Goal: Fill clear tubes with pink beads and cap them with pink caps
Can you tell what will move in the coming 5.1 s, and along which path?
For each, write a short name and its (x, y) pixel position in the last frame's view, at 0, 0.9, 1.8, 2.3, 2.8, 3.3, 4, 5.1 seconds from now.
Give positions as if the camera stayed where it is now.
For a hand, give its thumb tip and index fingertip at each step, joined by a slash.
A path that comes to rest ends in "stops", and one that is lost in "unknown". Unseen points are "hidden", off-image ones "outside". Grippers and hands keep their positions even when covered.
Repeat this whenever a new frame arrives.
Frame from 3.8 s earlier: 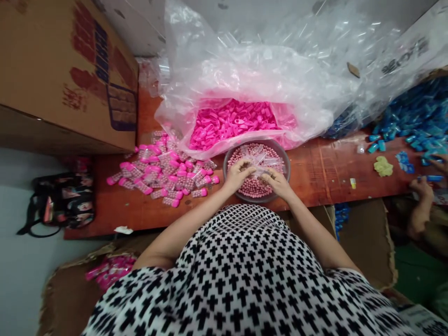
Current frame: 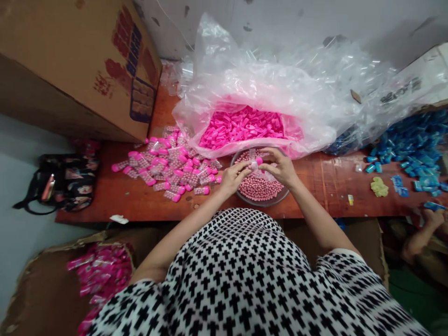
clear tube: (251, 167) (246, 181) (239, 182) (192, 163) hidden hidden hidden hidden
pink cap: hidden (250, 179) (245, 180) (197, 161) hidden hidden hidden hidden
clear tube: hidden hidden hidden hidden (265, 157) (266, 184) (250, 179) (239, 176)
left hand: (250, 171)/(252, 164) (251, 182)/(252, 182) (243, 180)/(247, 178) (200, 164)/(200, 158) (244, 174)/(246, 167) (233, 190)/(235, 184) (246, 184)/(247, 174) (243, 176)/(245, 171)

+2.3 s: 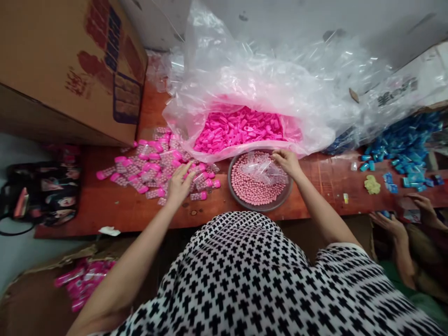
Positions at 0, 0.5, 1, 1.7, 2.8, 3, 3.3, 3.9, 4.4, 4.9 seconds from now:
clear tube: hidden (265, 160) (266, 188) (251, 185) (240, 183) (240, 181) (235, 177) (242, 169) (245, 182) (242, 183)
pink cap: hidden hidden hidden hidden hidden hidden (251, 130) (246, 166) (250, 181) (252, 181)
left hand: (198, 172)/(198, 165) (245, 181)/(247, 173) (234, 197)/(236, 191) (247, 190)/(247, 180) (244, 182)/(245, 177) (245, 182)/(246, 177) (239, 177)/(239, 171) (243, 173)/(245, 166) (251, 186)/(254, 182) (246, 184)/(248, 178)
right hand: (271, 155)/(270, 156) (264, 162)/(262, 157) (265, 194)/(264, 190) (253, 190)/(254, 185) (258, 184)/(256, 179) (269, 153)/(265, 151) (252, 130)/(250, 128) (250, 170)/(245, 163) (253, 187)/(251, 184) (262, 180)/(257, 177)

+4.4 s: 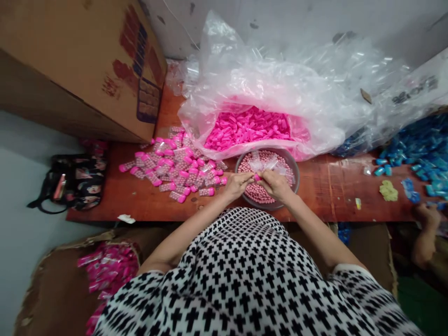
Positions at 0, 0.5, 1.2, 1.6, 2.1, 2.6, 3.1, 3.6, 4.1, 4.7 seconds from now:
clear tube: (251, 177) (248, 178) (242, 185) (202, 172) hidden hidden hidden hidden hidden hidden
pink cap: (256, 176) (257, 176) (248, 184) (209, 169) hidden hidden hidden hidden hidden hidden
clear tube: hidden hidden hidden hidden (273, 161) (269, 181) (258, 187) (259, 177) (248, 174) (239, 168)
left hand: (257, 181)/(260, 178) (252, 179)/(254, 174) (245, 185)/(247, 180) (209, 175)/(206, 166) (254, 173)/(256, 169) (257, 182)/(258, 185) (244, 183)/(245, 179) (256, 177)/(258, 175) (252, 177)/(253, 173) (243, 167)/(244, 164)
right hand: (259, 182)/(257, 180) (267, 175)/(263, 173) (250, 178)/(243, 184) (268, 170)/(267, 170) (273, 159)/(276, 156) (269, 188)/(269, 187) (256, 188)/(255, 187) (262, 184)/(262, 173) (268, 164)/(265, 158) (263, 121)/(261, 121)

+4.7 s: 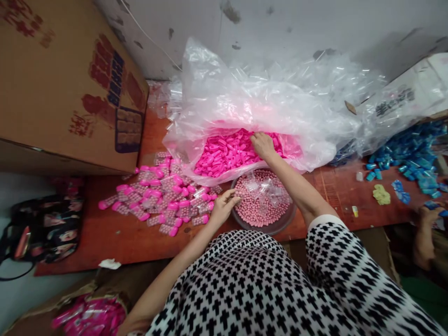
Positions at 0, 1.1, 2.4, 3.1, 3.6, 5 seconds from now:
clear tube: (234, 197) (248, 197) (238, 211) (242, 219) (193, 200) hidden
pink cap: (253, 139) (254, 197) (248, 207) (248, 216) (200, 197) hidden
clear tube: hidden hidden hidden hidden (253, 189) (259, 219)
left hand: (239, 197)/(239, 191) (250, 201)/(252, 193) (243, 213)/(245, 203) (247, 220)/(252, 213) (201, 204)/(200, 195) (260, 218)/(260, 217)
right hand: (254, 142)/(252, 141) (255, 202)/(253, 195) (256, 219)/(253, 204) (249, 217)/(248, 215) (252, 195)/(250, 188) (261, 227)/(257, 219)

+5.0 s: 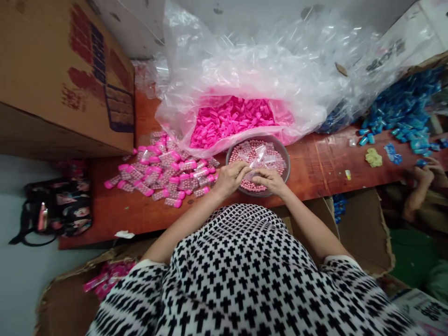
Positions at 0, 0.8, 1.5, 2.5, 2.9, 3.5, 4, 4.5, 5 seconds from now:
clear tube: (250, 174) (245, 215) (233, 206) (246, 184) (249, 176) (247, 169) (250, 171) (240, 164) (228, 156)
left hand: (250, 170)/(250, 171) (246, 217)/(238, 218) (232, 215)/(223, 210) (221, 169)/(217, 175) (235, 163)/(232, 157) (245, 168)/(246, 165) (249, 173)/(251, 169) (241, 166)/(244, 163) (230, 157)/(232, 155)
right hand: (252, 181)/(249, 177) (242, 225)/(242, 225) (236, 211)/(237, 216) (243, 185)/(242, 184) (248, 182)/(248, 181) (245, 175)/(247, 164) (251, 177)/(248, 171) (257, 167)/(254, 160) (245, 114)/(248, 110)

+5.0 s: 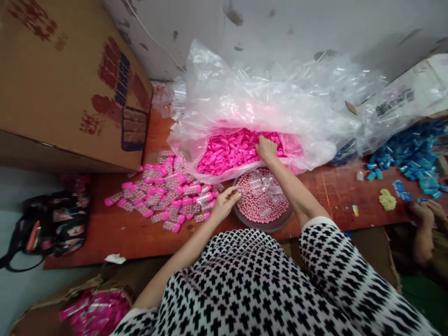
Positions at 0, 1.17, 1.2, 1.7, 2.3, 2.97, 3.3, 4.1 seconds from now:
clear tube: (238, 191) (242, 188) (242, 188) (248, 196) (242, 192) (247, 199) (243, 201) (236, 201)
pink cap: (258, 146) (260, 179) (261, 179) (254, 195) (252, 189) (254, 197) (250, 198) (243, 198)
left hand: (241, 194)/(242, 188) (246, 189)/(247, 184) (246, 190)/(247, 185) (252, 200)/(255, 193) (247, 195)/(248, 186) (251, 200)/(254, 195) (245, 202)/(248, 195) (240, 200)/(243, 192)
right hand: (258, 145)/(260, 140) (260, 186)/(257, 177) (261, 186)/(259, 177) (257, 202)/(254, 197) (268, 194)/(263, 186) (256, 195)/(252, 195) (252, 195)/(245, 197) (246, 198)/(241, 192)

